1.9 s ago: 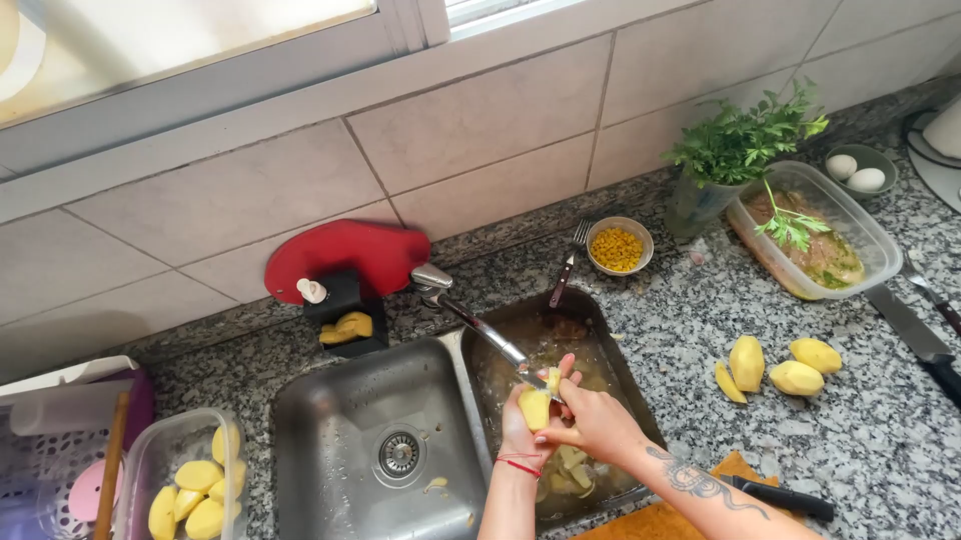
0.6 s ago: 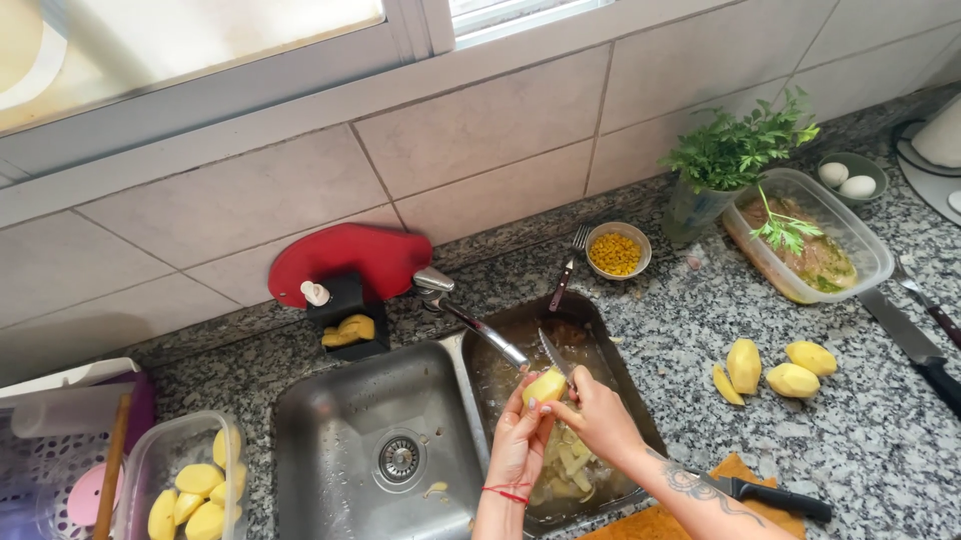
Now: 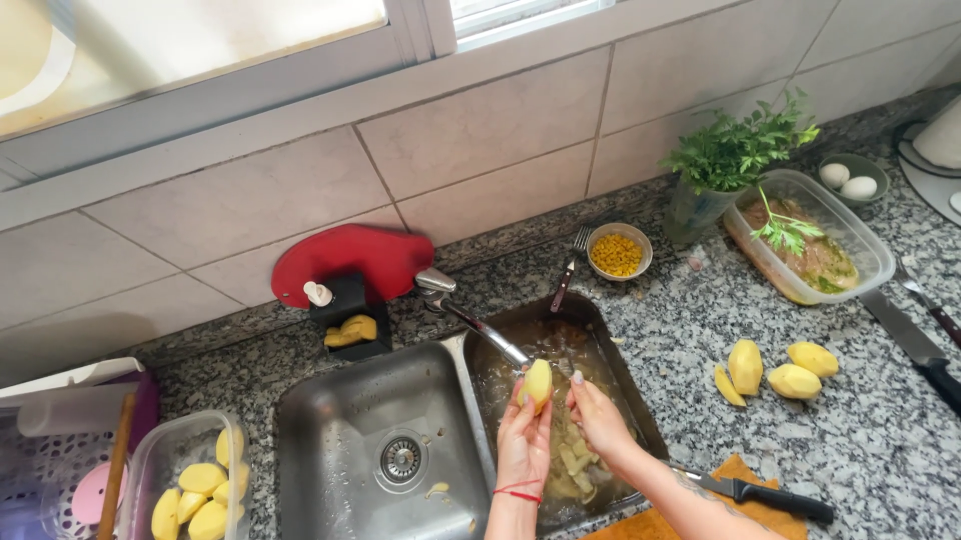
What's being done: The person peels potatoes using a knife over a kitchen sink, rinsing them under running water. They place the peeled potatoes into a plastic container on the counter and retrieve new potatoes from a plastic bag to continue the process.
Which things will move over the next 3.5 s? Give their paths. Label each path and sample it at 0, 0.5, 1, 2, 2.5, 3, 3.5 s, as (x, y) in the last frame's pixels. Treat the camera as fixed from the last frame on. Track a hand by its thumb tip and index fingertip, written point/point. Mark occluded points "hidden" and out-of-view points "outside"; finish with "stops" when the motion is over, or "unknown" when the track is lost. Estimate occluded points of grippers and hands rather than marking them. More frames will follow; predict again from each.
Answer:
small paring knife: (572, 378) (560, 376) (549, 373) (542, 374) (578, 378) (541, 375) (526, 406)
left hand: (531, 400)/(523, 383) (533, 387)/(545, 366) (517, 381)/(524, 370) (530, 382)/(526, 370) (508, 379)/(530, 375) (531, 376)/(550, 371) (521, 371)/(538, 363)
right hand: (578, 373)/(570, 407) (546, 369)/(544, 389) (546, 411)/(571, 414) (551, 399)/(582, 414) (577, 381)/(557, 398) (537, 432)/(569, 399) (533, 420)/(568, 435)

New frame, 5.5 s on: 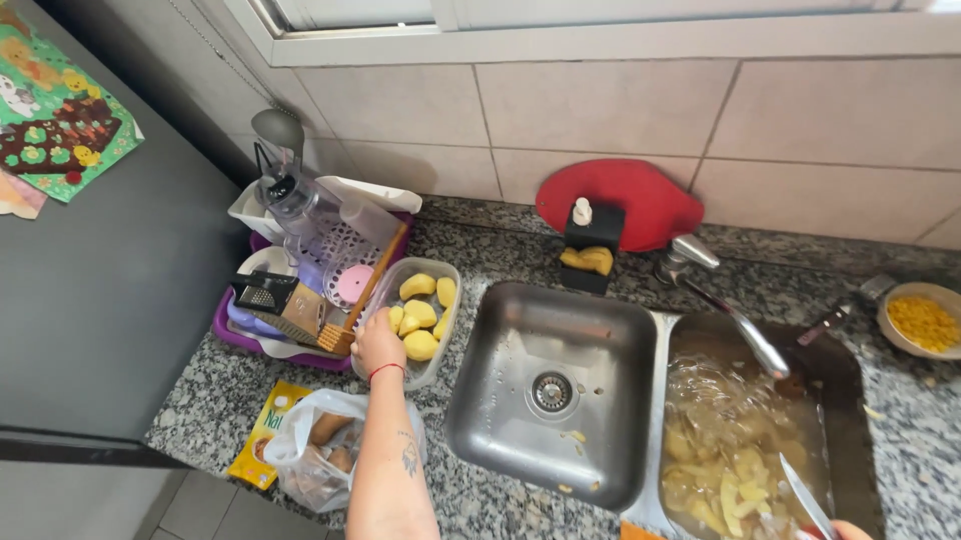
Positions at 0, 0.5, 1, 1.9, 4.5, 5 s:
small paring knife: hidden hidden (741, 462) (741, 416) hidden (676, 443)
peeled potato: hidden (442, 292) (499, 300) (742, 428) hidden hidden
peeled potato: hidden hidden hidden hidden (403, 338) (605, 408)
left hand: (382, 334)/(388, 313) (448, 293)/(436, 280) (493, 303)/(488, 279) (742, 438)/(730, 407) (408, 352)/(404, 325) (594, 365)/(618, 376)

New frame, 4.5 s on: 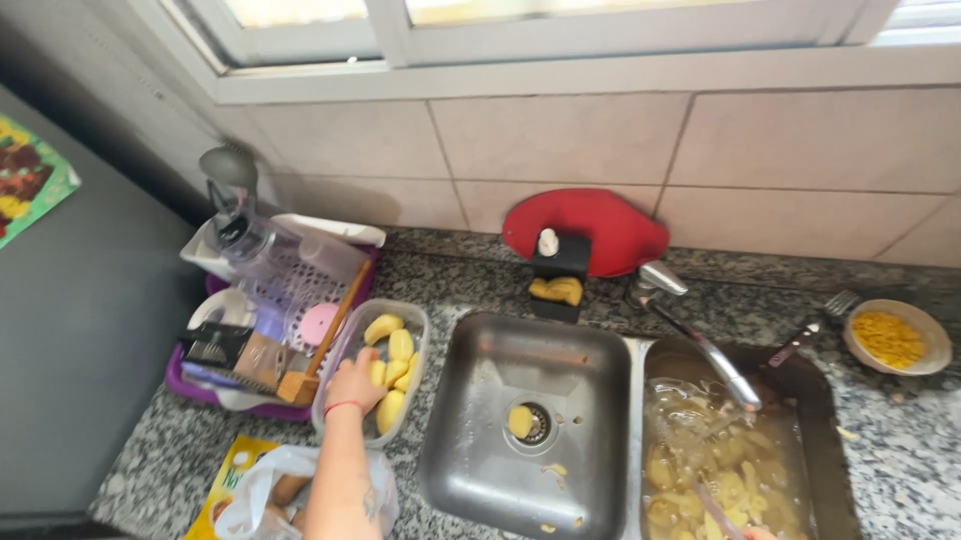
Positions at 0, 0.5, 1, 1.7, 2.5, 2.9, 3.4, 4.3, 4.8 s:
small paring knife: hidden (662, 478) (704, 485) (743, 436) (722, 429) (741, 461) (762, 479) outside (783, 428)
peeled potato slice: (520, 422) (520, 422) (520, 422) (520, 422) (541, 429) (549, 431) (552, 421) hidden hidden
peeled potato: (375, 372) (586, 447) (722, 533) (580, 428) hidden hidden hidden hidden hidden
large peeled potato: outside outside outside outside outside outside outside outside (702, 420)
left hand: (381, 387)/(376, 358) (573, 401)/(599, 411) (730, 478)/(735, 492) (576, 398)/(570, 395) (523, 433)/(530, 417) (548, 449)/(535, 425) (553, 431)/(551, 415) (755, 408)/(759, 397) (707, 381)/(717, 383)

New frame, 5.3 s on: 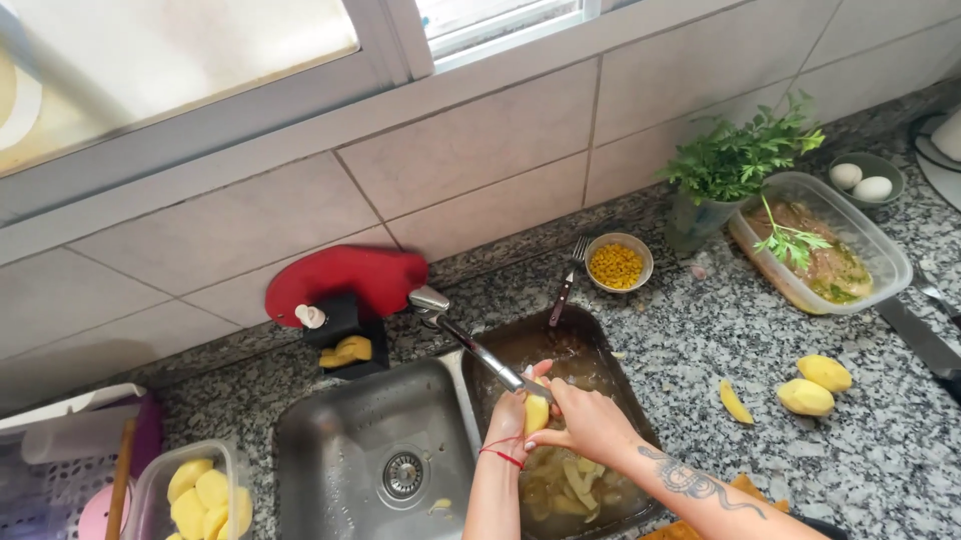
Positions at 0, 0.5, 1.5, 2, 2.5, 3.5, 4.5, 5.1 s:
small paring knife: (536, 388) (525, 435) (540, 448) (526, 427) (581, 377) (518, 434) hidden (553, 439)
large peeled potato: (536, 413) (534, 418) (551, 459) (539, 410) (518, 421) (536, 417) (540, 422) (546, 466)
left hand: (531, 371)/(550, 363) (525, 387)/(532, 378) (535, 419)/(552, 404) (522, 383)/(534, 381) (510, 388)/(522, 390) (520, 391)/(527, 383) (504, 404)/(521, 399) (533, 442)/(545, 412)
right hand: (527, 446)/(558, 410) (539, 452)/(565, 460) (550, 486)/(584, 485) (539, 444)/(568, 472) (578, 416)/(599, 412) (534, 455)/(559, 463) (548, 431)/(550, 417) (545, 495)/(575, 451)

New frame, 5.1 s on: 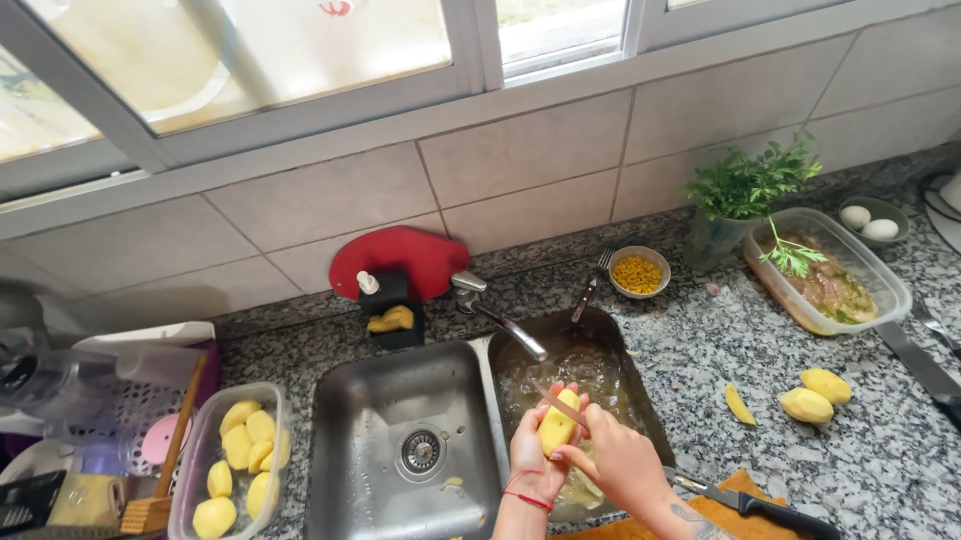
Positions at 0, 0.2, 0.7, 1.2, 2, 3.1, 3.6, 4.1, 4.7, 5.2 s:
small paring knife: (566, 408) (564, 410) (547, 421) (587, 402) (578, 415) hidden hidden hidden (675, 377) (638, 378)
large peeled potato: (559, 423) (561, 426) (559, 425) (542, 442) (596, 449) (577, 436) (564, 438) (562, 444) (558, 361) (570, 397)
cut potato chunk: hidden hidden hidden hidden hidden hidden hidden (654, 402) (733, 406) (733, 406)
left hand: (548, 409)/(560, 386) (550, 411)/(561, 391) (543, 407)/(552, 394) (522, 416)/(538, 406) (611, 472)/(576, 380) (605, 446)/(600, 414) (576, 417)/(576, 401) (554, 400)/(566, 408) (546, 350)/(556, 349) (572, 408)/(565, 380)
right hand: (555, 454)/(585, 422) (557, 457)/(585, 426) (563, 439)/(572, 471) (597, 415)/(603, 458) (582, 467)/(591, 459) (585, 439)/(611, 486) (591, 435)/(600, 440) (641, 413)/(651, 402) (662, 404)/(674, 412) (586, 402)/(585, 396)

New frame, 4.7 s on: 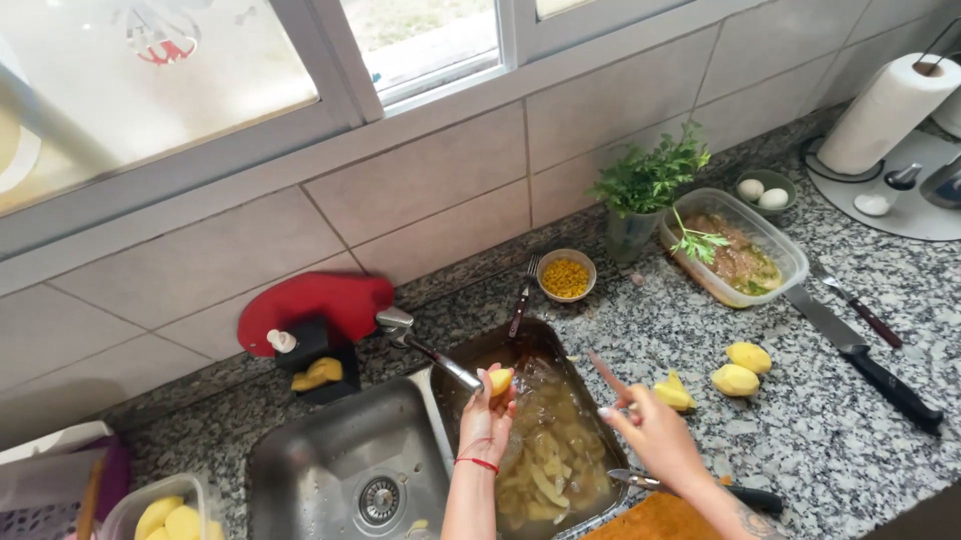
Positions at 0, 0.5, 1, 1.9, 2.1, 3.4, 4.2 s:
small paring knife: (613, 380) (577, 388) (539, 397) (574, 437) (592, 431) (519, 373) (560, 402)
large peeled potato: (500, 381) (514, 421) (521, 424) (173, 526) hidden hidden hidden
cut potato chunk: (674, 393) (674, 393) (674, 393) (674, 393) (674, 393) (500, 404) (541, 436)
left hand: (485, 374)/(497, 368) (517, 435)/(506, 404) (502, 422)/(518, 397) (194, 524)/(163, 527) (248, 483)/(215, 471) (489, 398)/(498, 386) (539, 454)/(533, 410)
right hand: (604, 410)/(617, 414) (529, 425)/(529, 416) (530, 443)/(537, 416) (581, 478)/(585, 470) (597, 473)/(600, 463) (520, 406)/(533, 403) (547, 454)/(555, 436)

